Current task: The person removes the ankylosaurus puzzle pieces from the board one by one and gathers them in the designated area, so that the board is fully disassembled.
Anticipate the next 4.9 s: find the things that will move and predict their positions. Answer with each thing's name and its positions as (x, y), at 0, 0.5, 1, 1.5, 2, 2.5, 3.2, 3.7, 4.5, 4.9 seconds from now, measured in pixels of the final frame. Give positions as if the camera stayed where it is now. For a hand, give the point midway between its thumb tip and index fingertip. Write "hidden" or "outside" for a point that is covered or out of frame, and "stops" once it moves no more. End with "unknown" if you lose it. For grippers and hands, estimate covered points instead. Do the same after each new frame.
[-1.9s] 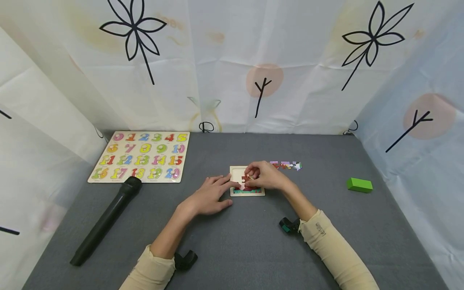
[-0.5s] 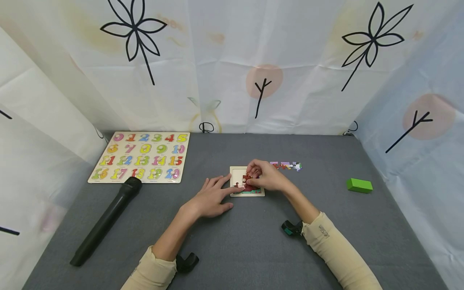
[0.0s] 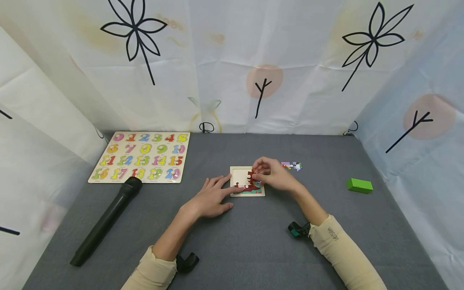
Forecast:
red-brown jigsaw piece: (252, 176) (270, 174) (285, 172) (288, 176) (288, 177) (287, 177) hidden hidden hidden hidden
right hand: (252, 175) (270, 171) (286, 170) (287, 173) (288, 174) (286, 175) (275, 174) (261, 177) (251, 182) (251, 182)

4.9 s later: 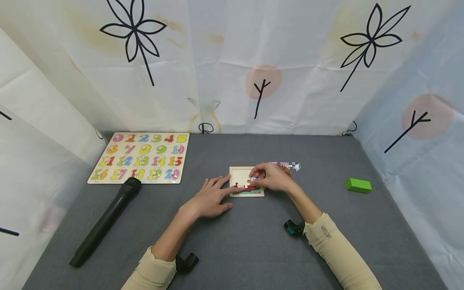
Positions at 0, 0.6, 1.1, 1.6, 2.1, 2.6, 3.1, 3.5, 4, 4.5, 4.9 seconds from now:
purple and blue jigsaw piece: (254, 180) (256, 179) (256, 177) (263, 175) (282, 172) (298, 173) (300, 176) stops
right hand: (250, 182) (249, 182) (251, 182) (259, 178) (279, 173) (295, 172) (297, 177) (297, 177) (292, 176) (276, 176) (257, 178)

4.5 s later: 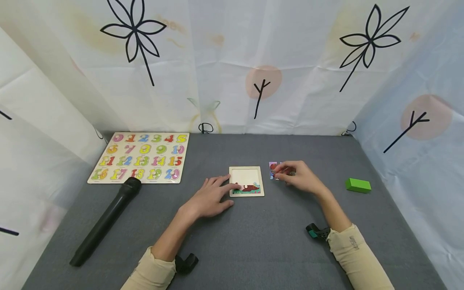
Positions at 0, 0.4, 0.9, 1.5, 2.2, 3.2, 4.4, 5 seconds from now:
teal and dark red corner jigsaw piece: (236, 190) (236, 190) (236, 190) (237, 189) (239, 187) (273, 184) (276, 189) (276, 191)
left hand: (236, 196) (237, 195) (249, 213) (249, 218) (249, 217) (248, 215) (245, 205) (249, 208)
right hand: (275, 176) (257, 178) (240, 182) (235, 187) (238, 183) (273, 181) (275, 185) (263, 184)

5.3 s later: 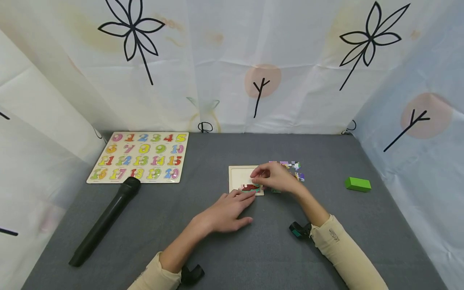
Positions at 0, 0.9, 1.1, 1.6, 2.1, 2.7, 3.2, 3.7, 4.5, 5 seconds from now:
red-brown jigsaw piece with green edge: (246, 188) (246, 189) (246, 189) (250, 184) (264, 184) (284, 186) (289, 188) (289, 189) (289, 189) hidden
right hand: (251, 181) (242, 189) (243, 188) (248, 182) (264, 181) (282, 184) (286, 187) (286, 187) (285, 187) (274, 188)

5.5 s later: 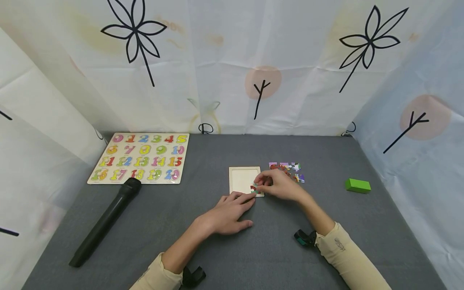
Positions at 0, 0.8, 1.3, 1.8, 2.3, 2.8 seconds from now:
teal corner jigsaw piece with tail tip: (255, 188) (256, 189) (259, 189) (280, 180) (301, 187) (304, 190)
left hand: (254, 213) (237, 197) (233, 197) stops
right hand: (256, 188) (254, 190) (257, 186) (278, 180) (301, 184) (304, 189)

